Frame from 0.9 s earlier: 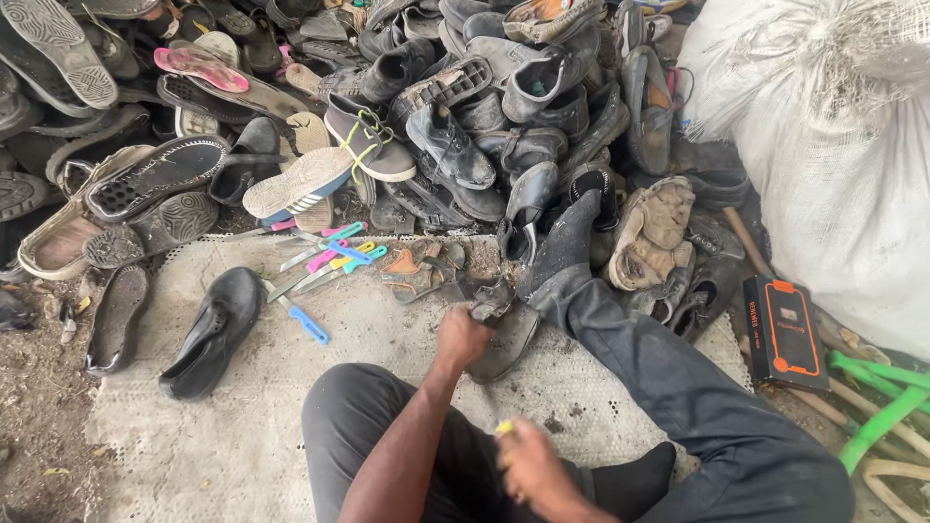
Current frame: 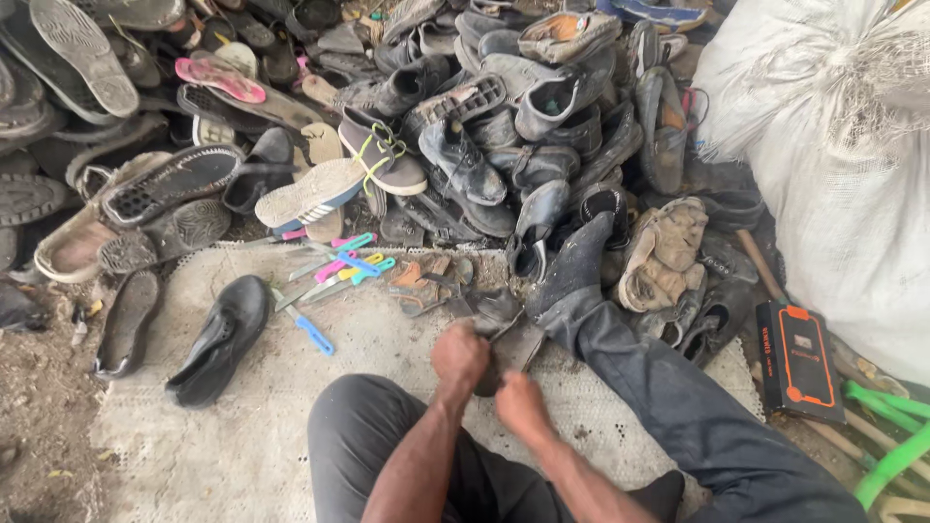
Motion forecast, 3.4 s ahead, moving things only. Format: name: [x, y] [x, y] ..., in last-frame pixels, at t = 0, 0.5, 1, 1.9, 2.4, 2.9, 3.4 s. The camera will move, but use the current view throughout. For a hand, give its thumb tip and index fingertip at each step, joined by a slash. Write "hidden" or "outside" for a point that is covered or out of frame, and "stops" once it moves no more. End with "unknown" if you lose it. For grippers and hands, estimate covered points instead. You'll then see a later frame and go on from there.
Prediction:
yellow-handled knife: [497, 398] [489, 376] [552, 406] [519, 373] [566, 361] [542, 355] [587, 366]
dark shoe sole: [511, 350] [509, 344] [507, 355] [511, 330] [505, 344] [505, 344] [514, 338]
dark shoe upper: [490, 309] [470, 307] [380, 298] hidden hidden hidden hidden
gray-brown insole: [513, 347] [511, 341] [507, 354] [507, 305] [418, 277] hidden hidden
left hand: [480, 338]/[476, 333] [454, 334]/[451, 322] [372, 306]/[370, 304] [500, 357]/[487, 328] [392, 320]/[382, 310] [334, 438]/[308, 419] [506, 383]/[478, 342]
right hand: [505, 383]/[502, 379] [500, 397]/[491, 388] [569, 424]/[558, 402] [524, 384]/[516, 363] [566, 374]/[566, 347] [540, 374]/[538, 364] [584, 391]/[583, 373]

